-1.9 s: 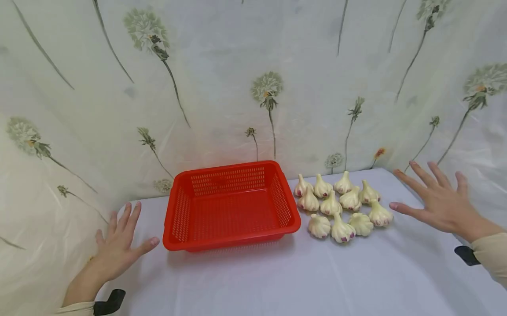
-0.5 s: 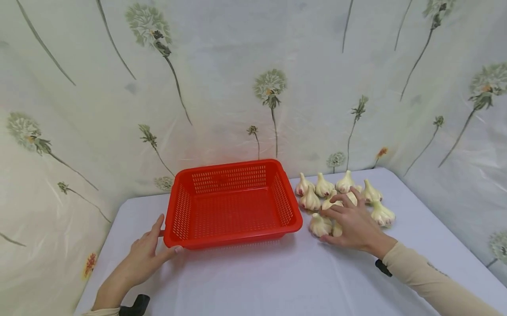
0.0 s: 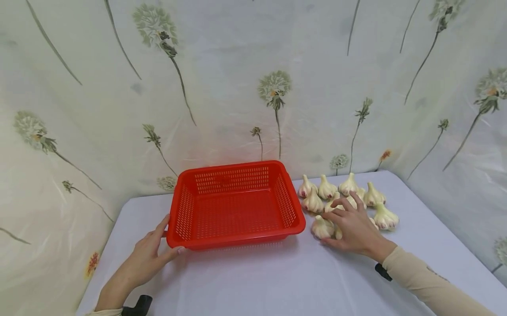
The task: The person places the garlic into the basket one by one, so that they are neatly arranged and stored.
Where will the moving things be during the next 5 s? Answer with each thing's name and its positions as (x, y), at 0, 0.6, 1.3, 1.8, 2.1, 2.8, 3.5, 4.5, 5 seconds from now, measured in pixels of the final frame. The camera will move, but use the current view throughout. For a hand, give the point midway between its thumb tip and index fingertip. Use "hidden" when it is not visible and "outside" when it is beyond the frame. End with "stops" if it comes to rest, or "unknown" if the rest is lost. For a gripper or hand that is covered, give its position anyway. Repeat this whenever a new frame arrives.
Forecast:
white garlic bulb: (322, 228) (319, 214) (304, 191) (285, 181) (272, 178) (254, 172) (229, 180) (210, 191) (205, 192)
right hand: (328, 226) (326, 213) (312, 190) (293, 182) (279, 179) (261, 174) (239, 181) (220, 189) (215, 190)

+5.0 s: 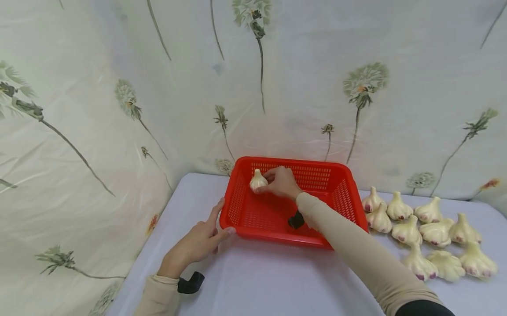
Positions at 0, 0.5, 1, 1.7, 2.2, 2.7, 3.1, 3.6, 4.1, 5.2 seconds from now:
right hand: (268, 183) (266, 185) (267, 184) (267, 184) (270, 185) (300, 173) (347, 184) (400, 212) (418, 243) (426, 273)

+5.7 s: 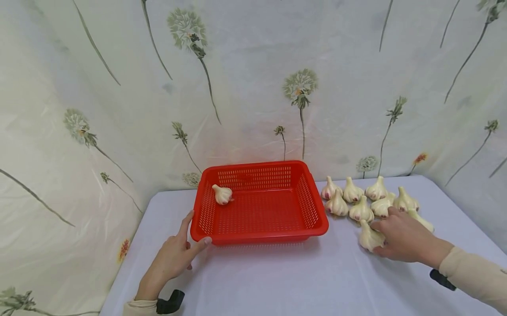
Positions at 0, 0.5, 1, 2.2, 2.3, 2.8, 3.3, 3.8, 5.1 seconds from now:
white garlic bulb: (371, 238) (369, 236) (369, 237) (343, 187) (340, 182) (312, 173) (286, 165) (268, 166) (242, 183)
right hand: (378, 241) (376, 238) (376, 238) (354, 191) (349, 188) (324, 177) (299, 168) (281, 168) (255, 182)

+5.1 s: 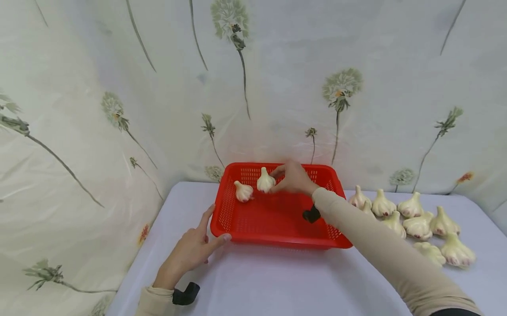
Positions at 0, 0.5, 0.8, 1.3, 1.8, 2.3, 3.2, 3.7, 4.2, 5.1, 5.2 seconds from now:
right hand: (278, 183) (275, 188) (275, 190) (275, 191) (275, 191) (274, 191) (331, 169) (402, 203) (433, 244) (424, 256) (424, 256)

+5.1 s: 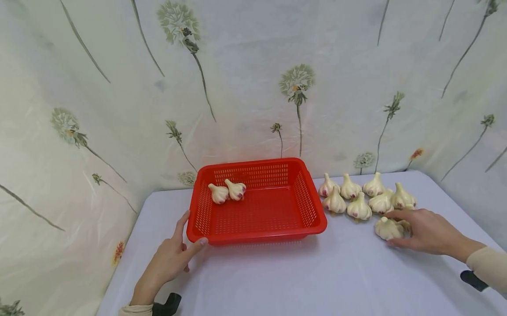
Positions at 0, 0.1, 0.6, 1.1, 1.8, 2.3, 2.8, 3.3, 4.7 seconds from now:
white garlic bulb: (389, 229) (389, 229) (391, 229) (397, 221) (374, 195) (345, 172) (319, 168) (298, 167) (261, 175)
right hand: (388, 228) (389, 228) (390, 229) (396, 219) (375, 196) (347, 174) (324, 170) (302, 167) (269, 175)

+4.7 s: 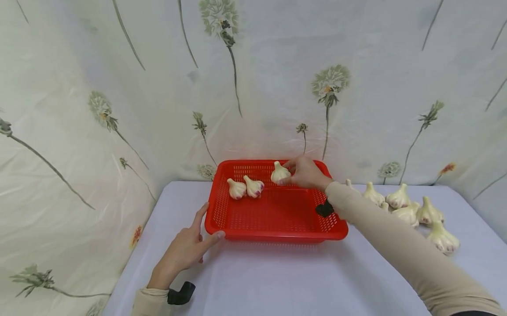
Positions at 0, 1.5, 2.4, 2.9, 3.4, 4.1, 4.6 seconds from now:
white garlic bulb: (280, 175) (275, 188) (272, 187) (271, 189) stops
right hand: (288, 175) (281, 190) (281, 193) (280, 192) (281, 193) (286, 183) (319, 170)

